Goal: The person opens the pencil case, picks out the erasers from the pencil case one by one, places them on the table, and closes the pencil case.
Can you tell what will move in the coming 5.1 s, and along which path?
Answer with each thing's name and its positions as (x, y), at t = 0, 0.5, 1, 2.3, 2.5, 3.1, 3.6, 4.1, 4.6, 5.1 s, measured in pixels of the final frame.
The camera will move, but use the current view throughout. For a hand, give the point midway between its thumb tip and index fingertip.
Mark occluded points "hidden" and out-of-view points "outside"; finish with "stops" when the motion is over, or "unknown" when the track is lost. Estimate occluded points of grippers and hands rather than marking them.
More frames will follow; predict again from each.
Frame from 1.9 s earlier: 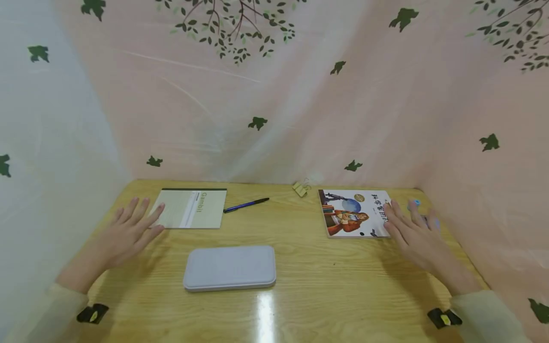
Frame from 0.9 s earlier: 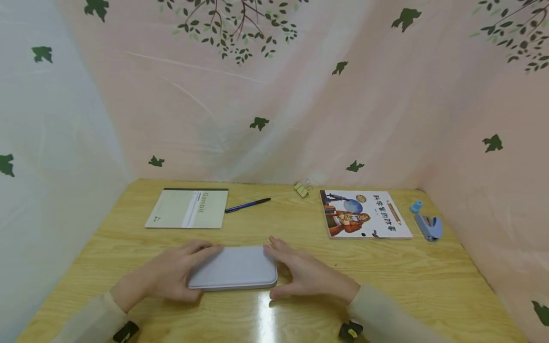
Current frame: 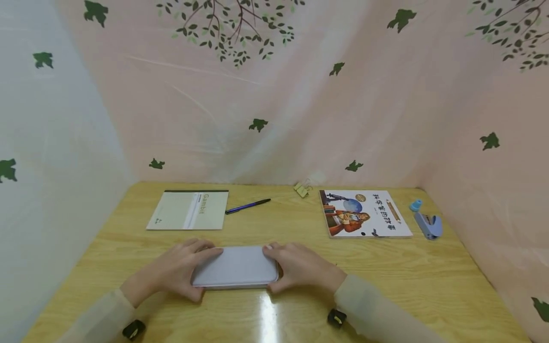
pink eraser: hidden hidden (265, 257) (264, 257) (263, 257) (263, 257) (264, 258) (305, 253) (317, 257) (317, 257)
left hand: (215, 269) (213, 269) (201, 254) (203, 253) stops
right hand: (264, 269) (266, 260) (274, 227) (265, 254) (263, 256) (263, 258) (264, 259) (305, 254) (315, 259) (315, 255)

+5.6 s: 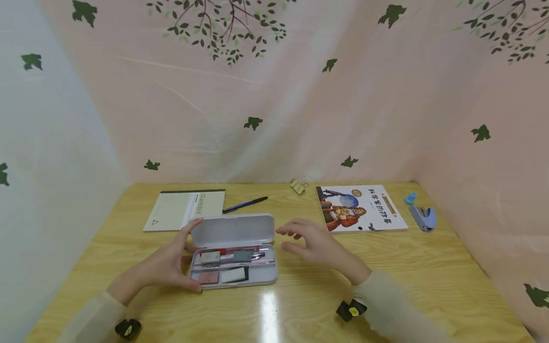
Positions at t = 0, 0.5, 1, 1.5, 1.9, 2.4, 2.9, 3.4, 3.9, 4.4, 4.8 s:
blue-gray eraser: (242, 255) (242, 255) (241, 257) (242, 257) (242, 257) (263, 252) (342, 247) (348, 250) stops
right hand: (280, 240) (244, 250) (245, 253) (247, 256) (246, 257) (268, 251) (344, 248) (347, 251) (341, 243) (251, 249) (216, 255)

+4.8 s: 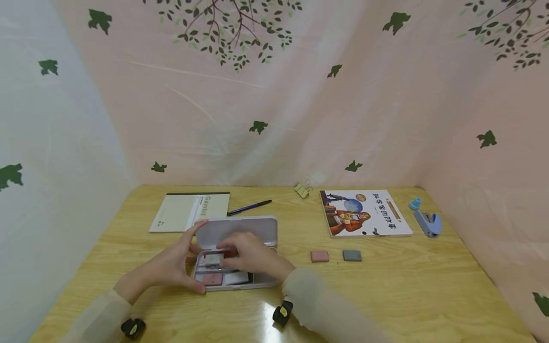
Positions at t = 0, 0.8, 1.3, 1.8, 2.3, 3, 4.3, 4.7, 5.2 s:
beige eraser: (214, 259) (215, 258) (218, 257) (276, 248) (364, 246) (376, 254) stops
right hand: (220, 256) (217, 259) (220, 258) (276, 249) (364, 244) (377, 251) (258, 266) (243, 273) (243, 277)

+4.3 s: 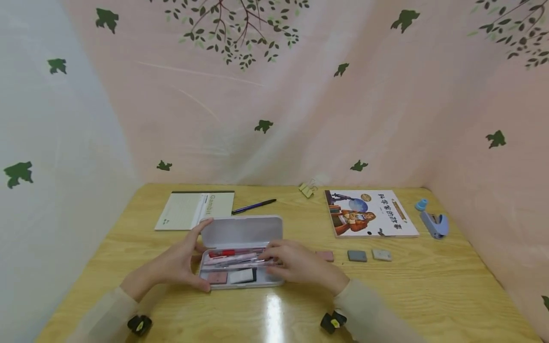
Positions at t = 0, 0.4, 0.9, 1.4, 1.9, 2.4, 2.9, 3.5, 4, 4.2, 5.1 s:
white eraser: (240, 275) (240, 275) (239, 277) (239, 278) (252, 274) (311, 278) (325, 281) stops
right hand: (263, 265) (248, 272) (248, 276) (247, 277) (263, 272) (320, 275) (334, 276) (332, 274) (300, 258) (282, 262) (249, 276)

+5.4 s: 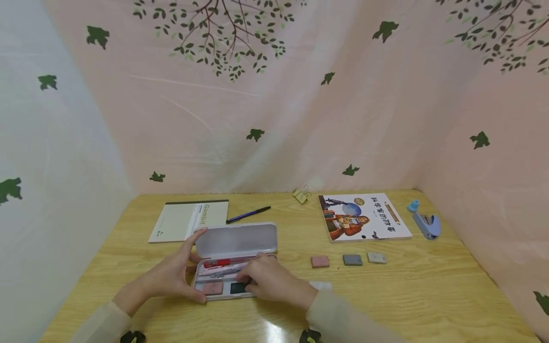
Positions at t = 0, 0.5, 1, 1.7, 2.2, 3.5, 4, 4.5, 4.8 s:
black eraser: (239, 287) (238, 289) (246, 283) (352, 282) (360, 287) hidden (359, 285) stops
right hand: (242, 284) (238, 287) (247, 280) (354, 277) (362, 281) (269, 267) (223, 287) (206, 294) (206, 289)

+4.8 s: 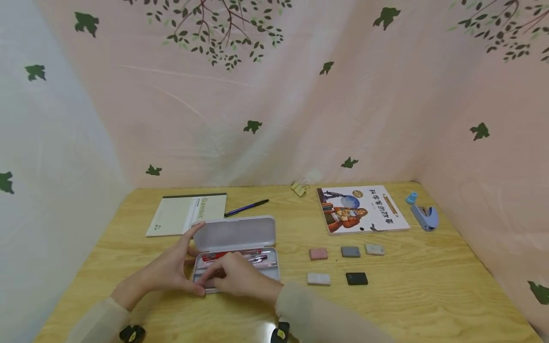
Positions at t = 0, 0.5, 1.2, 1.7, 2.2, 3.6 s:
light gray pencil case: (235, 258) (235, 258) (235, 258) (235, 259) (236, 259) (235, 272)
pink eraser: (210, 282) (251, 272) (379, 272) (387, 274) stops
left hand: (205, 254) (206, 253) (206, 253) (206, 253) (205, 254) (202, 275)
right hand: (204, 282) (254, 264) (381, 265) (387, 263) (373, 248) (268, 256)

